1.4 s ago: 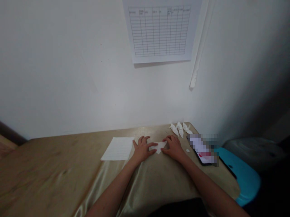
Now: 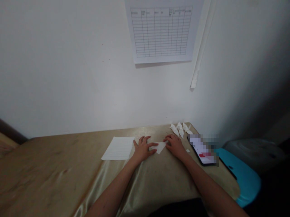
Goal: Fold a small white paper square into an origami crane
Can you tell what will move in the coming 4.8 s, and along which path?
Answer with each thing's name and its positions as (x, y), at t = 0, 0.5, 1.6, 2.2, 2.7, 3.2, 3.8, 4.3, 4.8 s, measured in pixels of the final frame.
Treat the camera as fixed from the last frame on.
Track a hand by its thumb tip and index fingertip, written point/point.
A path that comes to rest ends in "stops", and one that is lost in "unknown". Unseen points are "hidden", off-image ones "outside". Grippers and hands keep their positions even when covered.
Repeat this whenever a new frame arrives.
left hand: (155, 151)/(157, 145) (156, 151)/(157, 144) (155, 149)/(156, 140) (154, 147)/(154, 140) (154, 147)/(154, 137) (160, 150)/(157, 138) (154, 151)/(159, 141) (152, 153)/(157, 145) (156, 152)/(155, 147)
right hand: (168, 144)/(163, 142) (170, 141)/(165, 141) (163, 144)/(161, 143) (161, 144)/(163, 144) (164, 144)/(162, 138) (161, 146)/(161, 140) (165, 144)/(162, 142) (167, 147)/(160, 146) (166, 149)/(160, 148)

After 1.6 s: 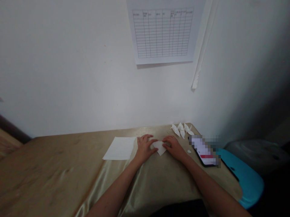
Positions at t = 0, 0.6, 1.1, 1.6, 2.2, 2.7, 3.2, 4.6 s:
left hand: (156, 150)/(157, 140) (155, 148)/(155, 140) (155, 147)/(155, 137) (161, 150)/(158, 138) (155, 151)/(160, 141) (153, 153)/(158, 146) (157, 152)/(156, 147) (159, 154)/(159, 144)
right hand: (164, 145)/(162, 143) (162, 144)/(164, 144) (165, 144)/(163, 139) (162, 147)/(162, 141) (166, 145)/(163, 142) (168, 148)/(161, 147) (168, 150)/(161, 148) (165, 150)/(158, 144)

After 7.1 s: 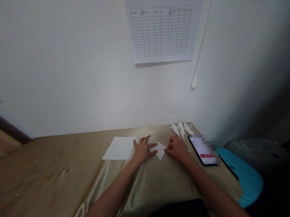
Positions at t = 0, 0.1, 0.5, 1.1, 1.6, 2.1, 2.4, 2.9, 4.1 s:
left hand: (157, 152)/(157, 145) (157, 152)/(157, 145) (158, 151)/(158, 143) (157, 151)/(157, 144) (155, 153)/(153, 151) (155, 154)/(151, 153) (154, 152)/(155, 148) (152, 147)/(156, 143) (158, 152)/(157, 147)
right hand: (165, 149)/(168, 150) (165, 149)/(168, 150) (163, 149)/(160, 144) (160, 148)/(160, 143) (161, 148)/(165, 148) (164, 149)/(167, 149) (164, 151)/(166, 147) (162, 149)/(161, 142) (166, 147)/(161, 143)

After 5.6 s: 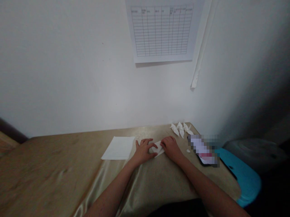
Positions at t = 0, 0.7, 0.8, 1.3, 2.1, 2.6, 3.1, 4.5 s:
right hand: (162, 144)/(161, 145) (160, 144)/(160, 144) (161, 144)/(160, 144) (163, 145)/(162, 145) (162, 144)/(163, 143) (162, 144)/(163, 143) (161, 144)/(163, 143) (160, 149)/(163, 142)

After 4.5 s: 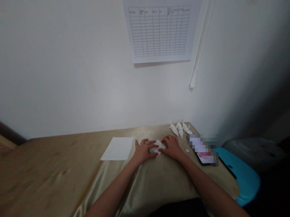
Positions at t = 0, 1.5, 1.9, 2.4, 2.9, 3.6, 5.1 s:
right hand: (159, 150)/(162, 143) (162, 145)/(162, 143) (160, 151)/(163, 143) (158, 155)/(162, 144) (159, 152)/(162, 144) (164, 143)/(163, 142) (160, 150)/(157, 145)

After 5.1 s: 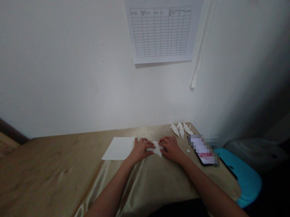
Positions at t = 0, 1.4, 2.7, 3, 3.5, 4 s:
left hand: (154, 153)/(156, 148) (154, 150)/(154, 150) stops
right hand: (161, 150)/(158, 145) (162, 156)/(161, 154) (162, 150)/(158, 147) stops

